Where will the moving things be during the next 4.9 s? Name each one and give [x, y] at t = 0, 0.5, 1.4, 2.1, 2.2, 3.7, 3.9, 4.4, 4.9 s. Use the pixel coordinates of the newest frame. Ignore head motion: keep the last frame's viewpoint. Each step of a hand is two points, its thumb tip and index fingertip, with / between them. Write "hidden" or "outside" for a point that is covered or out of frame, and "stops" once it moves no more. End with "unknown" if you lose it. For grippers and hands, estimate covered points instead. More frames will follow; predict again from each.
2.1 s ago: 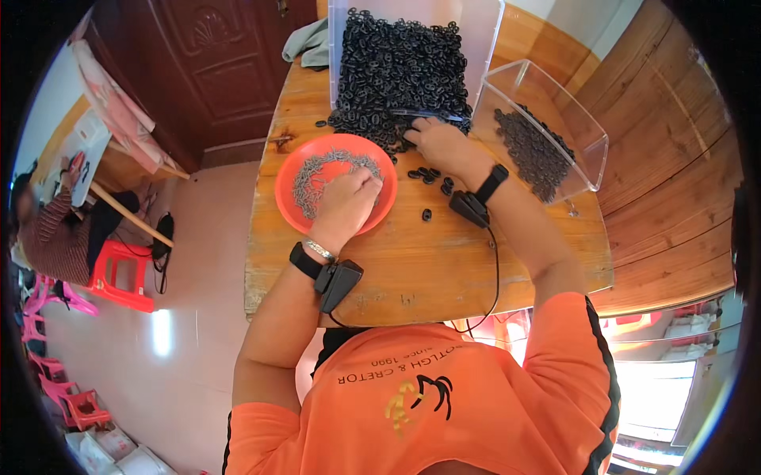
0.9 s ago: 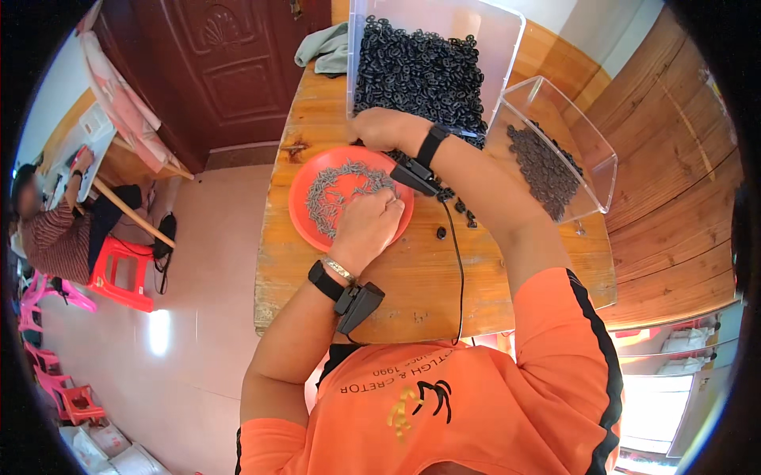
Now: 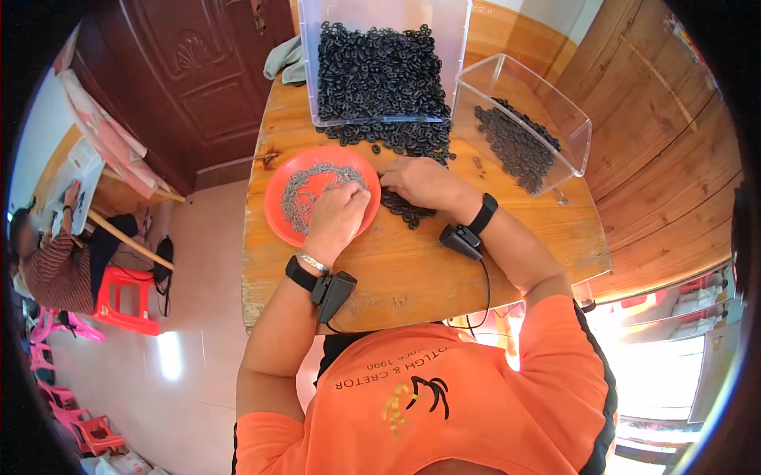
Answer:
small black plastic insert: hidden [386, 168] [319, 162] [298, 163] [298, 162] [315, 164] [322, 165] [327, 167] [329, 169]
left hand: [364, 195]/[358, 200] [357, 187]/[359, 195] [318, 164]/[326, 176] [295, 160]/[304, 170] [295, 161]/[304, 170] [314, 168]/[320, 172] [322, 170]/[326, 176] [327, 174]/[328, 180] [329, 176]/[327, 181]
right hand: [390, 189]/[383, 184] [392, 167]/[395, 168] [327, 167]/[322, 164] [336, 192]/[328, 186] [335, 190]/[327, 184] [335, 159]/[328, 151] [336, 160]/[329, 151] stops

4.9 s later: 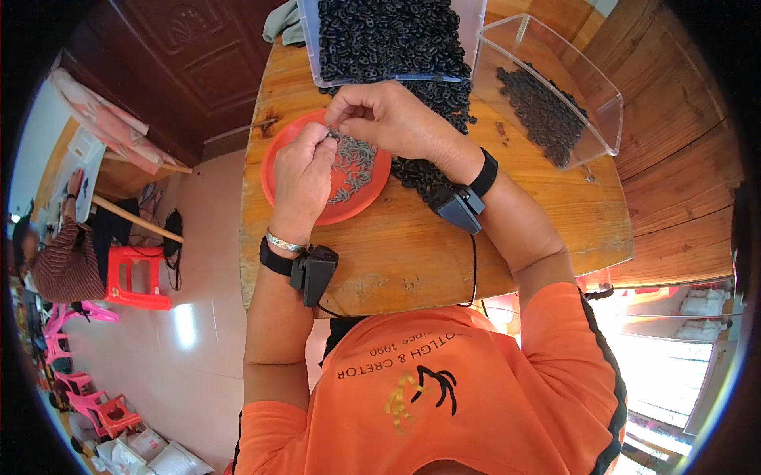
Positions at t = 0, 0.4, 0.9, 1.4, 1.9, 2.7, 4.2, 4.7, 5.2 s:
small black plastic insert: [331, 134] [332, 135] [331, 136] [331, 135] [331, 136] [330, 132] [372, 155] [374, 157] [367, 153]
black oval plastic shell: hidden hidden hidden hidden hidden hidden [387, 147] [381, 162] [387, 147]
left hand: [330, 142]/[329, 147] [331, 143]/[330, 146] [331, 144]/[330, 149] [331, 142]/[332, 151] [331, 143]/[333, 152] [330, 138]/[336, 145] [369, 159]/[374, 166] [372, 159]/[377, 168] [365, 156]/[372, 164]
right hand: [341, 128]/[333, 120] [344, 128]/[335, 121] [344, 131]/[335, 125] [344, 127]/[335, 122] [343, 132]/[332, 125] [406, 149]/[401, 135] [399, 143]/[389, 149] [387, 167]/[380, 165] [394, 151]/[384, 139]

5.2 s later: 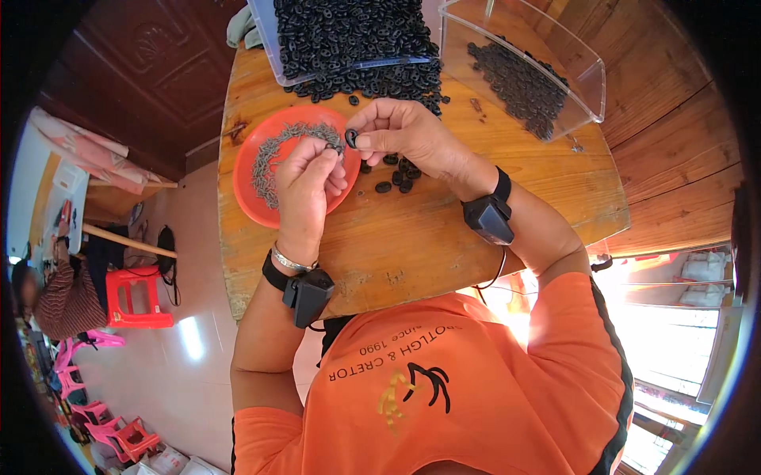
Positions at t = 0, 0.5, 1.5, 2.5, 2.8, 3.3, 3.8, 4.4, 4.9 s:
black oval plastic shell: [352, 138] [351, 141] [343, 145] [347, 149] [348, 155] hidden hidden hidden hidden
left hand: [330, 150]/[339, 158] [340, 156]/[344, 164] [339, 155]/[343, 161] [337, 155]/[347, 161] [337, 156]/[349, 164] [337, 157]/[356, 162] [334, 156]/[352, 162] [327, 149]/[343, 153] [325, 150]/[343, 155]
right hand: [359, 141]/[348, 130] [358, 143]/[345, 134] [354, 151]/[340, 140] [354, 166]/[342, 139] [353, 165]/[341, 140] [355, 179]/[346, 156] [352, 181]/[341, 155] [473, 35]/[468, 25] [397, 139]/[388, 130]

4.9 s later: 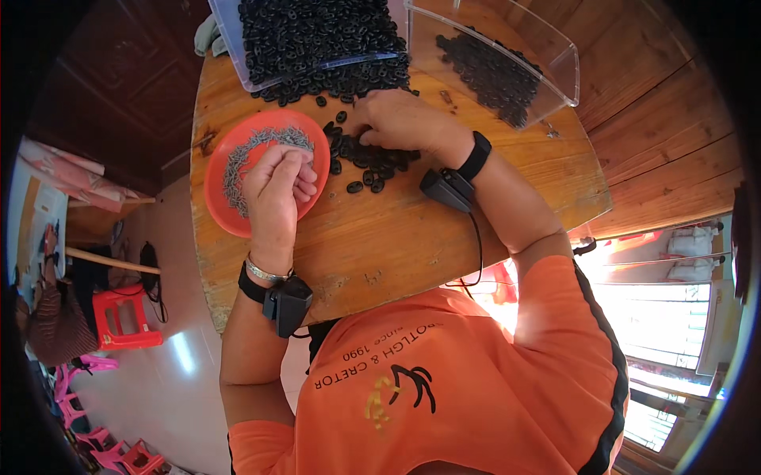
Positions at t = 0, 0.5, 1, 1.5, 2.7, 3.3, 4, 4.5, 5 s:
small black plastic insert: hidden hidden hidden [264, 135] [240, 140] [251, 138] [258, 141] [245, 140] [252, 141]
left hand: [292, 153]/[310, 158] [292, 153]/[309, 159] [271, 146]/[289, 150] [265, 140]/[282, 143] [238, 142]/[246, 144] [246, 142]/[257, 145] [253, 146]/[265, 146] [234, 145]/[247, 146] [242, 145]/[255, 146]
right hand: [366, 137]/[357, 128] [367, 117]/[364, 111] [349, 134]/[343, 128] [279, 134]/[273, 130] [286, 141]/[288, 139] [266, 121]/[264, 128] [266, 138]/[266, 142] [265, 136]/[262, 139] [268, 141]/[266, 143]

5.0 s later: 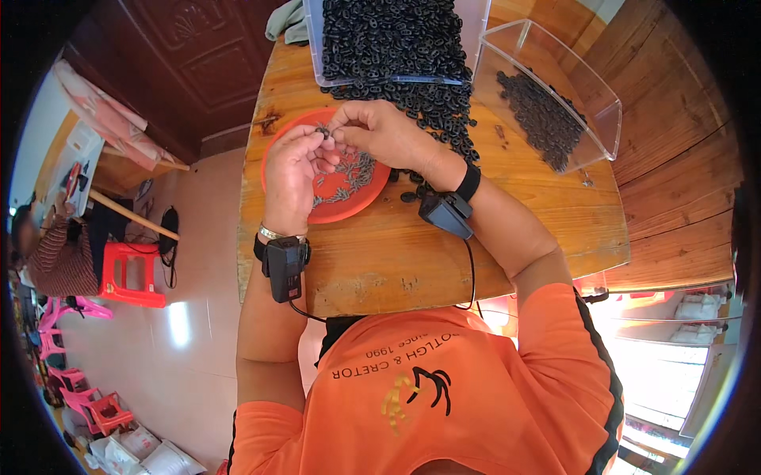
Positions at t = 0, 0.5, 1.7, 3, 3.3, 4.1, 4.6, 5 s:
left hand: [313, 133]/[325, 137] [313, 134]/[324, 137] [305, 130]/[315, 130] [299, 130]/[308, 135] [319, 134]/[325, 140] [326, 137]/[327, 144] stops
right hand: [336, 136]/[333, 137] [336, 132]/[334, 133] [329, 131]/[328, 133] [334, 119]/[337, 129] [336, 116]/[335, 125] [337, 123]/[339, 128] stops

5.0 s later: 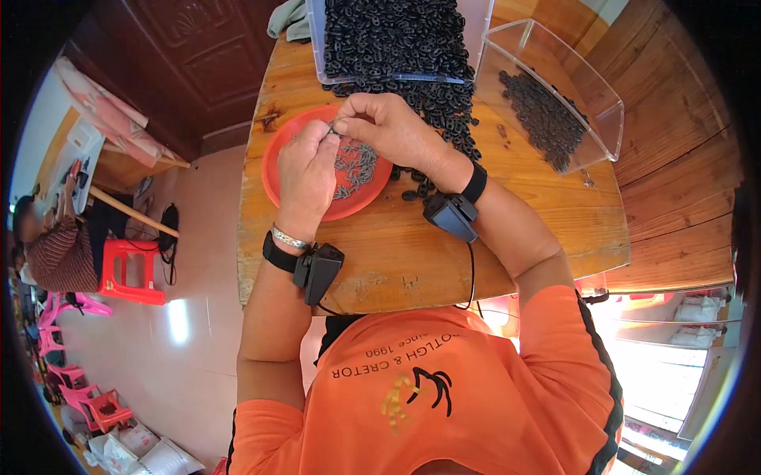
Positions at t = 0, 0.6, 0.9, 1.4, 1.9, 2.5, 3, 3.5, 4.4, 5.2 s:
small black plastic insert: [332, 131] [323, 127] [328, 128] [335, 130] [337, 132] [344, 134] [361, 142] stops
black oval plastic shell: hidden hidden hidden hidden [392, 128] [390, 131] [382, 130] [378, 132] [366, 142] [366, 137]
left hand: [334, 137]/[332, 145] [325, 133]/[330, 141] [329, 132]/[333, 140] [334, 137]/[339, 145] [337, 137]/[341, 148] [341, 139]/[347, 147] [357, 145]/[364, 154] [363, 149]/[368, 156] [363, 153]/[367, 164] [360, 150]/[359, 160]
right hand: [339, 127]/[342, 131] [345, 119]/[345, 122] [403, 138]/[402, 126] [410, 161]/[405, 149] [399, 137]/[387, 116] [395, 132]/[388, 124] [391, 125]/[381, 119] [384, 125]/[379, 121] [374, 145]/[369, 135] [371, 157]/[361, 131]

